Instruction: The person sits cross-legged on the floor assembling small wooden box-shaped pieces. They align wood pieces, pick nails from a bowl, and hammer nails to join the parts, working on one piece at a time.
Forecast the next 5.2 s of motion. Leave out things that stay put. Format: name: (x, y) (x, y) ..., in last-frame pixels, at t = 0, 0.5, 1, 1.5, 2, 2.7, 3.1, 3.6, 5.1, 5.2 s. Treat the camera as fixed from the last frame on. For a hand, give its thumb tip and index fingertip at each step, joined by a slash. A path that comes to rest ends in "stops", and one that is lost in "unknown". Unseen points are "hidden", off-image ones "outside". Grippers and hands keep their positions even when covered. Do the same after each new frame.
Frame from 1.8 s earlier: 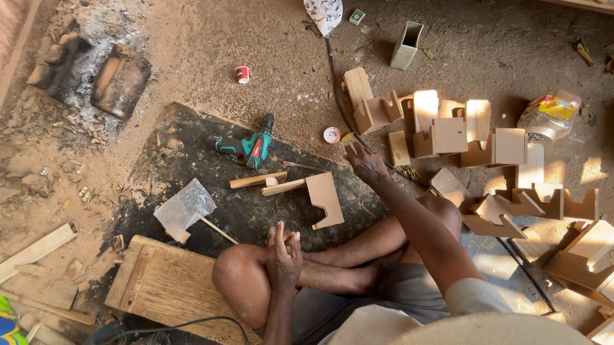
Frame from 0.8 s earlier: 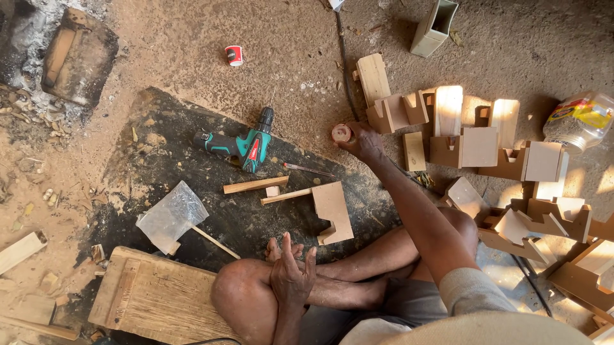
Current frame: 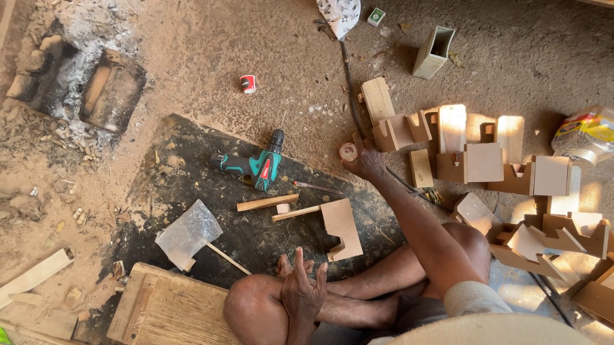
left hand: (323, 267)/(298, 249) (324, 261)/(302, 244) (315, 262)/(305, 246) (307, 264)/(304, 249) (311, 273)/(304, 265) (306, 285)/(304, 272) (312, 284)/(310, 273) (309, 286)/(310, 272) (323, 252)/(309, 241) (322, 254)/(309, 242)
right hand: (336, 161)/(352, 123) (344, 163)/(369, 114) (384, 218)/(404, 186) (386, 238)/(398, 211) (389, 254)/(402, 227) (392, 265)/(406, 238) (388, 267)/(400, 240) (381, 270)/(393, 242) (379, 264)/(392, 234) (379, 264)/(393, 233)

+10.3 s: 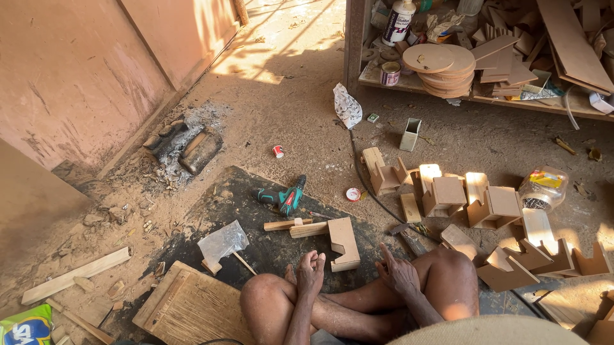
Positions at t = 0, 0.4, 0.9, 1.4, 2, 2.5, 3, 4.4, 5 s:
notched wooden box piece with back slat: (342, 239) (342, 239) (342, 239) (342, 239) (342, 239) (342, 239) (342, 239) (345, 226) (345, 226)
left hand: (324, 251)/(316, 248) (324, 251)/(316, 248) (324, 250)/(316, 247) (323, 255)/(314, 246) (339, 318)/(301, 261) outside (394, 340)/(391, 312) (351, 256)/(349, 240) (340, 253)/(347, 236)
right hand: (374, 262)/(382, 236) (374, 262)/(382, 236) (373, 262)/(380, 235) (372, 262)/(380, 234) (374, 262)/(385, 237) (378, 265)/(389, 240) (373, 257)/(378, 235) (356, 254)/(356, 222) (369, 253)/(356, 223)

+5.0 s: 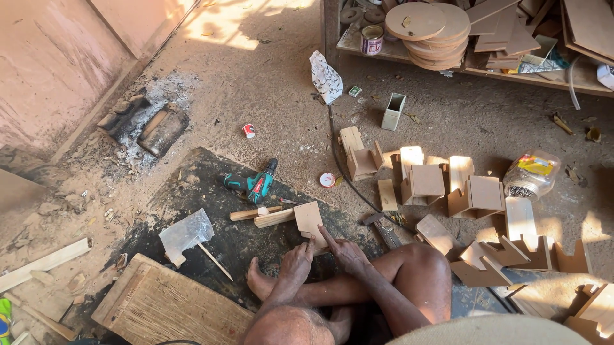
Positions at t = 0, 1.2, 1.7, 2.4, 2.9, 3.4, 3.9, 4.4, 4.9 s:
left hand: (304, 251)/(312, 232) (304, 252)/(311, 231) (231, 245)/(205, 234) (165, 291)/(159, 287) (308, 258)/(304, 238) (305, 252)/(298, 249) (305, 252)/(299, 253) (305, 253)/(298, 254) (309, 256)/(308, 247)
right hand: (334, 251)/(320, 220) (326, 251)/(321, 219) (326, 249)/(323, 217) (322, 245)/(343, 218) (322, 246)/(346, 222) stops

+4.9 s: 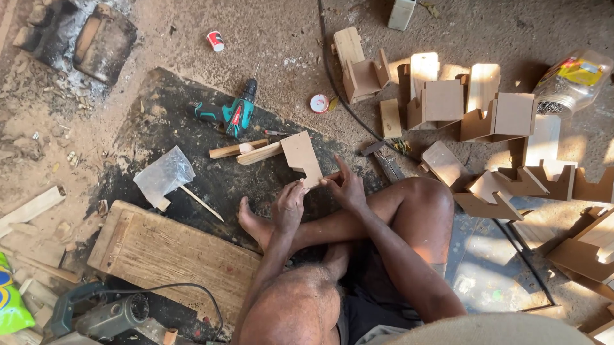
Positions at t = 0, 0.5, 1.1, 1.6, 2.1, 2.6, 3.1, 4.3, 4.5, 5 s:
left hand: (303, 190)/(301, 181) (304, 189)/(301, 178) (302, 189)/(301, 178) (301, 188)/(301, 178) (300, 187)/(299, 179) (296, 190)/(292, 183) (294, 189)/(291, 189) (301, 191)/(297, 182) (302, 190)/(297, 184) (300, 189)/(299, 178)
right hand: (321, 181)/(337, 152) (322, 185)/(321, 153) (318, 187)/(314, 155) (329, 184)/(311, 160) (323, 180)/(326, 148) (315, 177)/(339, 144) (317, 178)/(332, 146) (313, 183)/(327, 143) (312, 187)/(317, 146) (325, 182)/(308, 155)

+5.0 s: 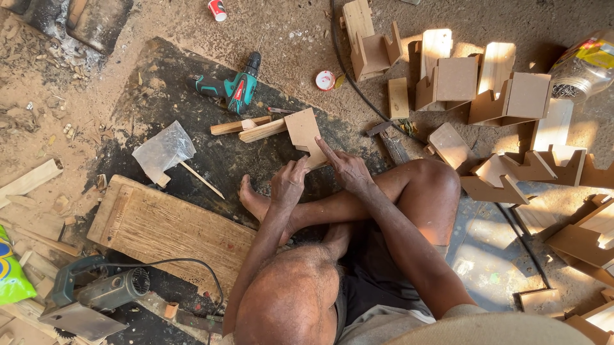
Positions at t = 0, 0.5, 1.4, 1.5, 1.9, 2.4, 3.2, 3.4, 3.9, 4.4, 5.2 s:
hammer: (386, 138) (386, 138) (386, 138) (386, 138) (386, 138) (386, 138) (386, 138) (386, 138) (386, 138) (385, 132) (366, 123)
left hand: (305, 170)/(305, 158) (305, 167)/(311, 155) (312, 164)/(309, 150) (312, 157)/(308, 144) (304, 103)/(293, 82) (254, 20)/outside (290, 79)/(287, 64) (294, 73)/(291, 65) (296, 65)/(294, 66) (298, 61)/(298, 60) (305, 132)/(308, 124)
right hand: (332, 163)/(316, 133) (330, 160)/(309, 136) (341, 168)/(346, 131) (349, 167)/(353, 133) (351, 167)/(354, 141) (350, 165)/(354, 141) (349, 161)/(353, 139) (348, 159)/(353, 138) (350, 157)/(356, 136) (374, 148)/(389, 122) (379, 136)/(384, 102)

